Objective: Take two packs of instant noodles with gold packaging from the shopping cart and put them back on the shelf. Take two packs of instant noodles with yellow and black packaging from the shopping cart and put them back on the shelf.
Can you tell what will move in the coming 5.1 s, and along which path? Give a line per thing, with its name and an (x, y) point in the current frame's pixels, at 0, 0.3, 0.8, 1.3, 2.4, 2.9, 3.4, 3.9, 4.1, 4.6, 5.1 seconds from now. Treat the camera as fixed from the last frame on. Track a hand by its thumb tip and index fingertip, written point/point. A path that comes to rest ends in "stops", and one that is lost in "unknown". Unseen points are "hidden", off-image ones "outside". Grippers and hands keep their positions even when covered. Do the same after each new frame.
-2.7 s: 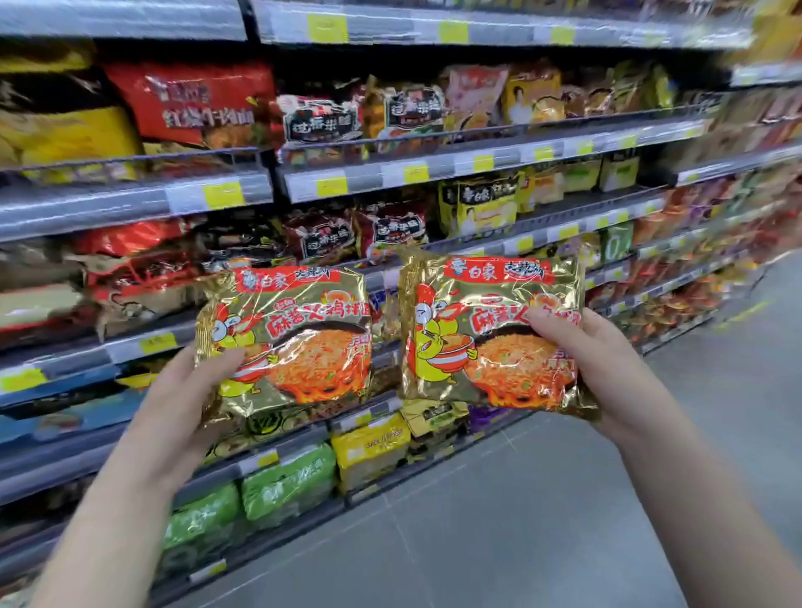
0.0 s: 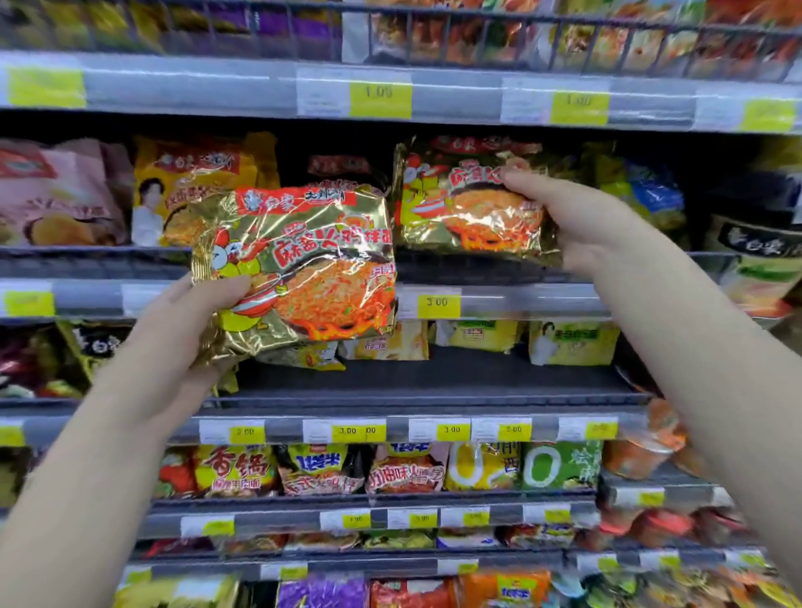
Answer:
gold instant noodle pack: (296, 270) (259, 298) (287, 280) (391, 206) (453, 211) (473, 196) (473, 196) hidden hidden hidden hidden
gold instant noodle pack: (474, 201) (454, 200) (453, 203) (490, 203) hidden hidden hidden hidden hidden hidden hidden
left hand: (243, 289)/(247, 287) (224, 305)/(224, 309) (260, 279)/(258, 275) (357, 211)/(360, 210) (427, 228)/(394, 194) (419, 226)/(379, 190) (372, 277)/(333, 236) outside unknown
right hand: (493, 177)/(489, 190) (460, 176)/(465, 185) (461, 194)/(516, 179) (502, 187)/(530, 187) (490, 229)/(513, 195) (508, 216)/(524, 191) (431, 257)/(420, 220) outside outside unknown

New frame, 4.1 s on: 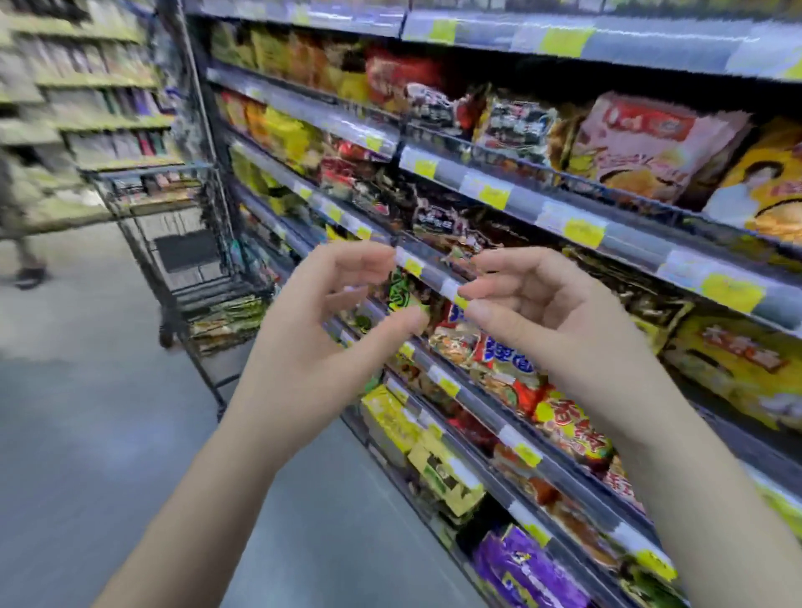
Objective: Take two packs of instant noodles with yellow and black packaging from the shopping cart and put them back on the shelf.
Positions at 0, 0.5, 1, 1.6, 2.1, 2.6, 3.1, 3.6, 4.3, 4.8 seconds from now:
yellow and black chicken noodle pack: hidden hidden (242, 308) (242, 308) (242, 308) (242, 308) (242, 308) (242, 309) (234, 315) (217, 302)
left hand: (421, 314)/(396, 262) (176, 283)/(164, 259) (208, 185)/(191, 174) (165, 171)/(154, 165) (163, 170)/(157, 167) (187, 184)/(180, 183) (201, 237)/(195, 238) (228, 291)/(218, 302) (223, 300)/(216, 309) (208, 288)/(205, 294)
right hand: (479, 310)/(476, 265) (234, 263)/(237, 242) (241, 193)/(236, 182) (199, 180)/(196, 173) (193, 173)/(193, 170) (209, 184)/(207, 183) (221, 226)/(222, 227) (233, 240)/(234, 241) (237, 246)/(238, 247) (237, 252)/(238, 251)

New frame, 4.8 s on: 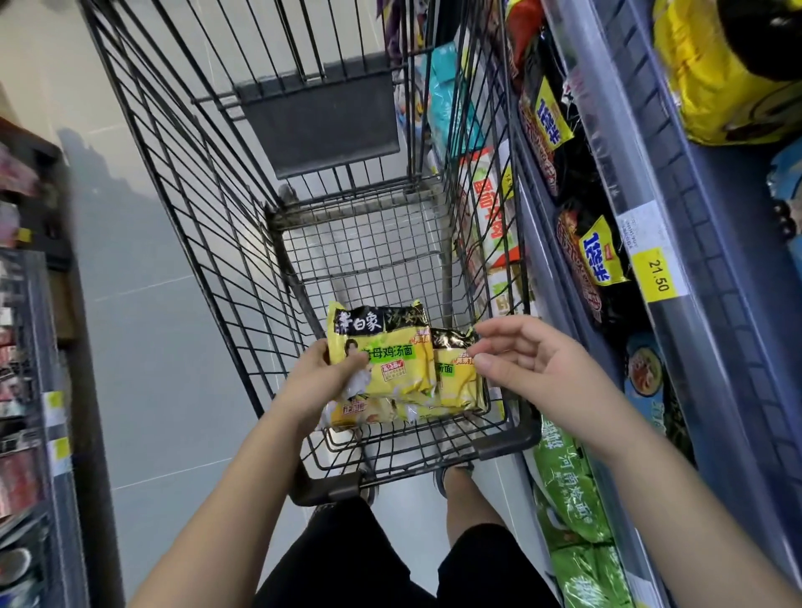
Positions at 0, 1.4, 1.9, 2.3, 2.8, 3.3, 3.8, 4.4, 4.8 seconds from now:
yellow and black chicken noodle pack: (381, 351) (270, 350) (257, 347) (193, 314) outside hidden hidden hidden hidden
yellow and black chicken noodle pack: (445, 372) (422, 370) (411, 370) (412, 346) hidden hidden hidden hidden hidden
left hand: (366, 355)/(356, 351) (220, 374)/(225, 361) (198, 377)/(208, 368) (118, 340)/(121, 351) unknown
right hand: (480, 364)/(478, 332) (418, 372)/(480, 354) (413, 372)/(446, 362) (431, 340)/(451, 317) unknown

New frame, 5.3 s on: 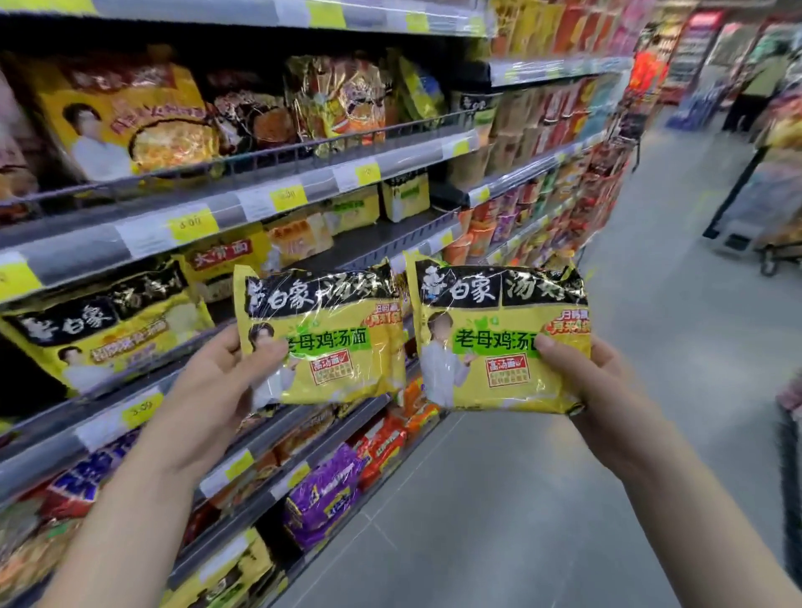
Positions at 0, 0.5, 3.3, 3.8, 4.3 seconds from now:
yellow and black chicken noodle pack: (322, 333) (439, 274) hidden hidden (390, 200)
yellow and black chicken noodle pack: (499, 335) (568, 256) (422, 182) (407, 192) (405, 192)
left hand: (290, 344)/(278, 339) (419, 275)/(411, 287) unknown
right hand: (536, 353)/(517, 332) (605, 256)/(570, 258) (432, 179)/(430, 176) (416, 191)/(415, 188) (420, 204)/(431, 197)

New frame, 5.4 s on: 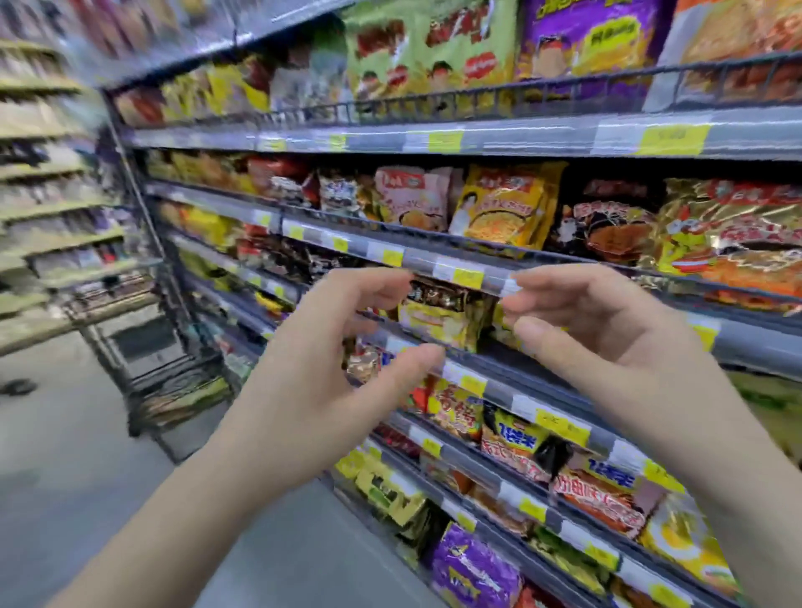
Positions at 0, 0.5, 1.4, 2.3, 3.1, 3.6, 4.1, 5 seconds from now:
left hand: (431, 347)/(413, 278) outside outside (61, 276)/(62, 275) (82, 273)/(81, 282) (105, 300)/(101, 306) (143, 365)/(133, 371) (165, 401)/(148, 409)
right hand: (533, 336)/(516, 289) (54, 372)/(69, 338) (49, 288)/(53, 282) (95, 264)/(102, 265) (115, 274)/(120, 278) (131, 294)/(133, 297) (144, 313)/(148, 316) (156, 314)/(162, 322)

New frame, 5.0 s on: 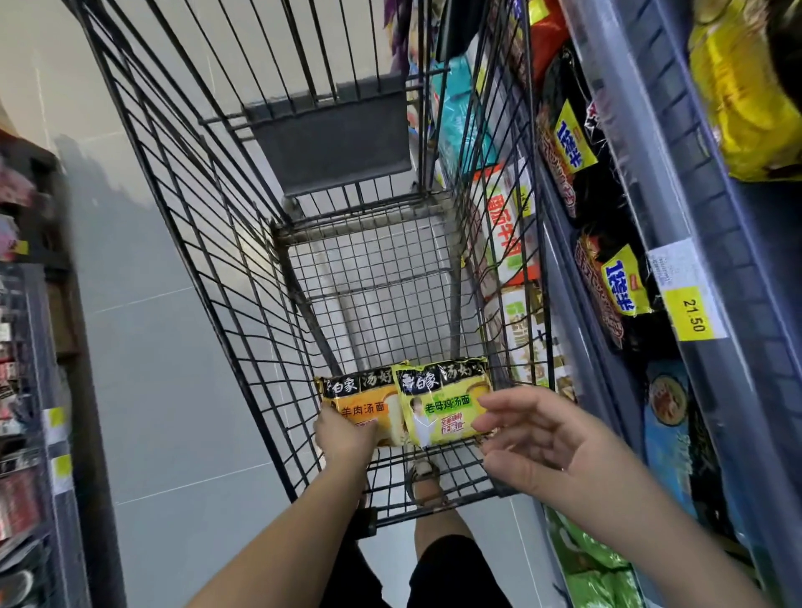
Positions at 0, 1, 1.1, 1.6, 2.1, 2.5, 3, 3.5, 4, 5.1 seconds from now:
orange-yellow and black mutton noodle pack: (362, 407) (369, 408) (371, 408) (359, 378) (296, 351) (250, 370) (253, 384) (248, 393) (247, 390) (81, 355)
yellow and black chicken noodle pack: (444, 401) (444, 401) (444, 401) (444, 401) (449, 400) (449, 398) (442, 400) (440, 401) (435, 401) (434, 306)
left hand: (381, 425)/(344, 409) (379, 427)/(344, 413) (384, 424)/(355, 414) (355, 390)/(334, 376) (261, 377)/(262, 348) (202, 405)/(211, 368) (207, 421)/(217, 380) (209, 429)/(217, 391) (220, 418)/(219, 386) outside/(15, 355)
right hand: (493, 468)/(479, 401) (483, 463)/(476, 403) (480, 460)/(477, 406) (464, 422)/(472, 389) (431, 402)/(473, 379) (442, 406)/(488, 383) (438, 404)/(487, 385) (428, 410)/(482, 385) (418, 413)/(470, 389) (437, 352)/(450, 324)

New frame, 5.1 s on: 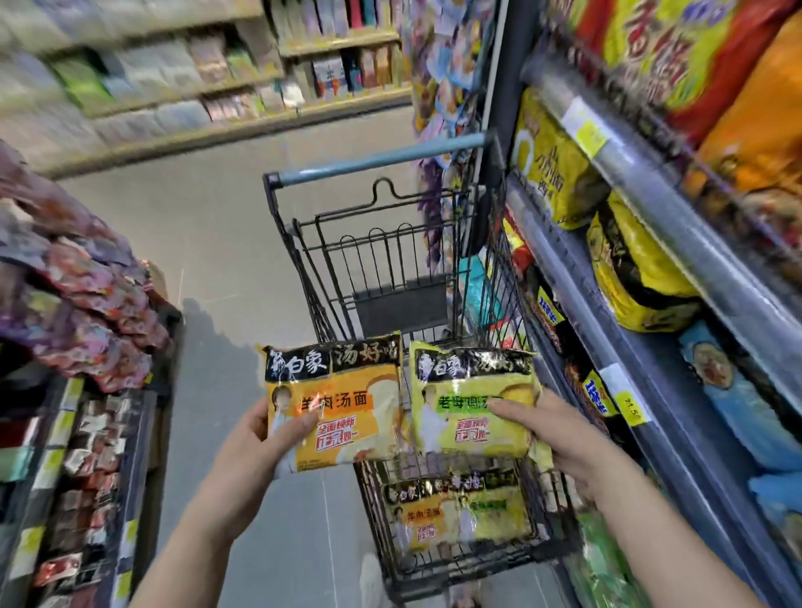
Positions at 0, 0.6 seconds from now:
orange-yellow and black mutton noodle pack: (336, 401) (246, 314)
yellow and black chicken noodle pack: (474, 400) (552, 305)
left hand: (322, 429)/(316, 399) (162, 382)/(222, 304)
right hand: (481, 405)/(484, 403) (599, 305)/(563, 273)

